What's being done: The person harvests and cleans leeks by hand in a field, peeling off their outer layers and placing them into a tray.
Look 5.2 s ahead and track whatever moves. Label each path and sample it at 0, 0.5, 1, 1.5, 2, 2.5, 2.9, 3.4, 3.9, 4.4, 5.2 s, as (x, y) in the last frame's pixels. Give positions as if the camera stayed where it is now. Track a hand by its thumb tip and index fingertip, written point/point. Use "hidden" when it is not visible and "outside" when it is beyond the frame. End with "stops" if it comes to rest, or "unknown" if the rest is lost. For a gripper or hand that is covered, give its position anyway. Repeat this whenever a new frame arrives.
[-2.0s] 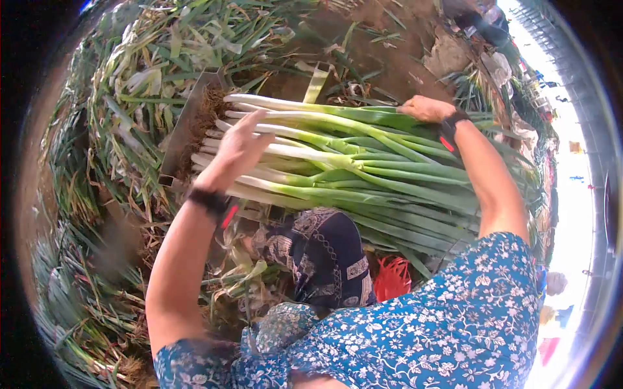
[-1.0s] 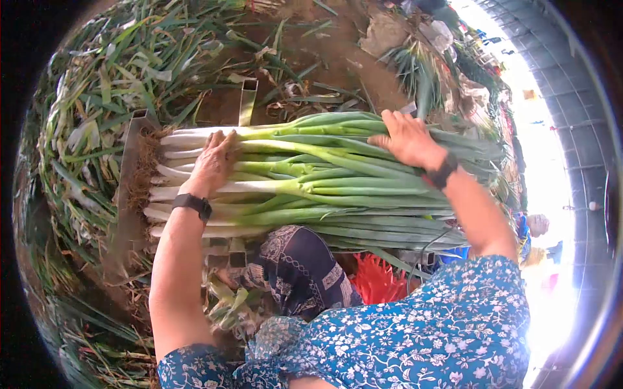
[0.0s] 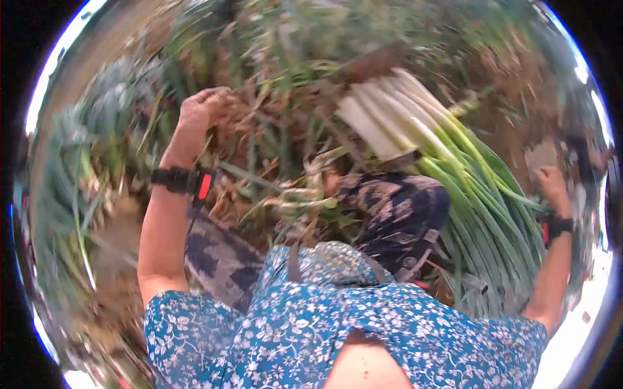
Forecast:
slender leek with green leaves: hidden hidden (237, 151) (218, 144) (218, 165) (206, 169) (191, 183) (161, 274) (159, 275) (157, 304) (165, 242)
thick leek with bushy roots: hidden (213, 146) (213, 146) (213, 146) (213, 146) (213, 146) (213, 146) (213, 146) (213, 146) (213, 146) (239, 136)
left hand: (222, 94)/(229, 92) (154, 200)/(162, 191) (174, 222)/(179, 214) (203, 190)/(213, 187) (206, 152)/(217, 146) (201, 209)/(210, 197) (269, 244)/(281, 260) (130, 266)/(148, 256) (123, 279)/(140, 283) (126, 308)/(139, 308) (164, 223)/(167, 220)
right hand: (536, 176)/(540, 175) (272, 60)/(263, 49) (265, 187)/(273, 182) (258, 192)/(257, 191) (333, 240)/(325, 227) (270, 218)/(271, 220) (270, 227)/(273, 211) (218, 280)/(225, 267) (308, 201)/(308, 201) (348, 203)/(349, 192) (272, 172)/(276, 171)

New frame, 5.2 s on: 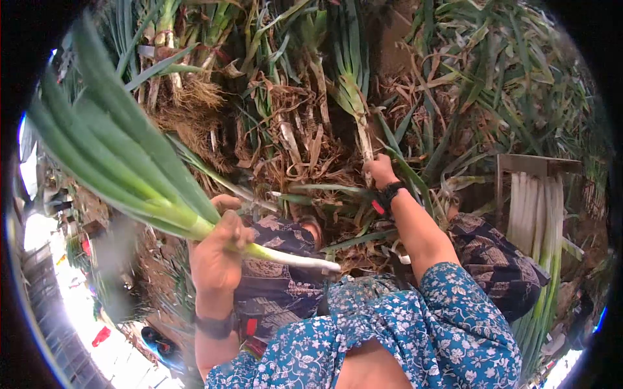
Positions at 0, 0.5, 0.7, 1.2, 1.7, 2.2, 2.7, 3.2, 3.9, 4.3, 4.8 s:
slender leek with green leaves: (219, 238) (240, 237) (258, 242) (238, 268) (196, 284) (233, 265) (268, 282) (232, 288) (235, 304) (238, 294) (245, 288)
thick leek with bushy roots: (357, 109) (335, 162) (321, 180) (306, 188) (243, 202) (280, 187) (316, 154) (320, 163) (291, 236) (297, 235) (302, 240)
left hand: (228, 211)/(231, 200) (256, 208)/(244, 189) (280, 221)/(272, 199) (268, 268)/(247, 236) (211, 281)/(185, 260) (255, 259)/(226, 238) (297, 276)/(286, 268) (240, 283)/(214, 254) (255, 309)/(244, 276) (259, 299)/(248, 266) (266, 287)/(255, 265)
right hand: (364, 164)/(368, 164) (370, 268)/(367, 252) (365, 297)/(372, 271) (316, 234)/(306, 219) (405, 235)/(407, 223) (324, 277)/(321, 263) (346, 202)/(346, 190) (360, 276)/(368, 247) (278, 281)/(277, 242) (347, 273)/(374, 240) (317, 297)/(319, 289)

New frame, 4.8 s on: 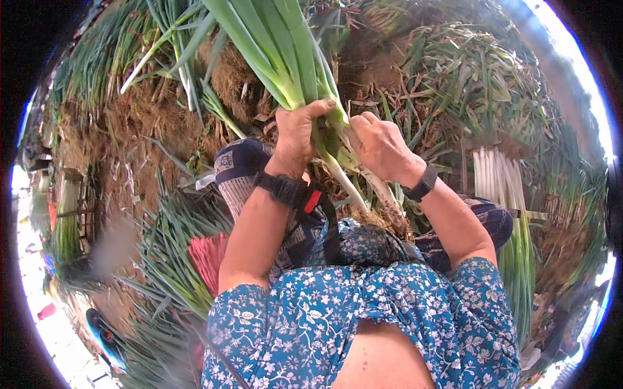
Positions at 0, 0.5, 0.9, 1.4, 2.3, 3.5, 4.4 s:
slender leek with green leaves: (302, 117) (288, 116) (278, 117) (243, 91) (228, 112) (199, 141) (184, 173)
thick leek with bushy roots: (338, 119) (331, 112) (314, 109) (257, 68) (235, 98) (208, 129) (199, 155)
left hand: (330, 103)/(325, 91) (321, 107)/(311, 83) (310, 101)/(291, 78) (248, 61)/(247, 56) (241, 89)/(237, 82) (192, 119)/(195, 115) (167, 153)/(172, 149)
right hand: (356, 138)/(358, 131) (374, 162)/(372, 158) (396, 208)/(399, 207) (357, 130)/(362, 106) (369, 199)/(370, 199) (386, 196)/(379, 192) (381, 168)/(377, 163)

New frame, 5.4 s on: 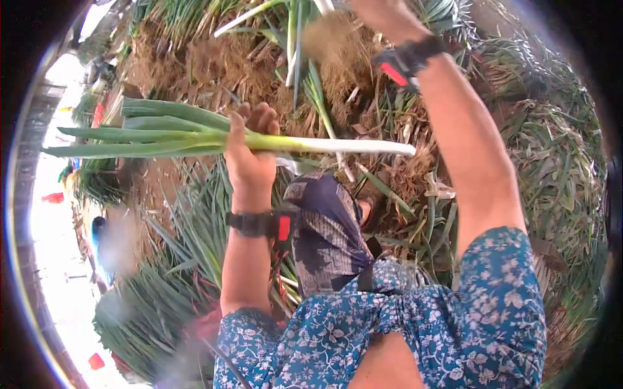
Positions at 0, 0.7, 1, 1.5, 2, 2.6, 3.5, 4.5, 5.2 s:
slender leek with green leaves: (253, 142) (566, 197) hidden (535, 346) (535, 333) hidden hidden hidden hidden
thick leek with bushy roots: (324, 6) outside stops
leek with withered outer leaves: (442, 112) (442, 112) (442, 112) (442, 112) (442, 112) (442, 112) (449, 108) (442, 130) (464, 122)
left hand: (233, 114)/(245, 109) (535, 195)/(537, 197) (540, 249)/(537, 253) (503, 237)/(500, 238) (485, 218)/(484, 222) (410, 74)/(415, 77) (432, 95)/(435, 99) (444, 113)/(447, 132) (418, 233)/(418, 235)
right hand: (327, 4)/outside (570, 197)/(564, 185) unknown

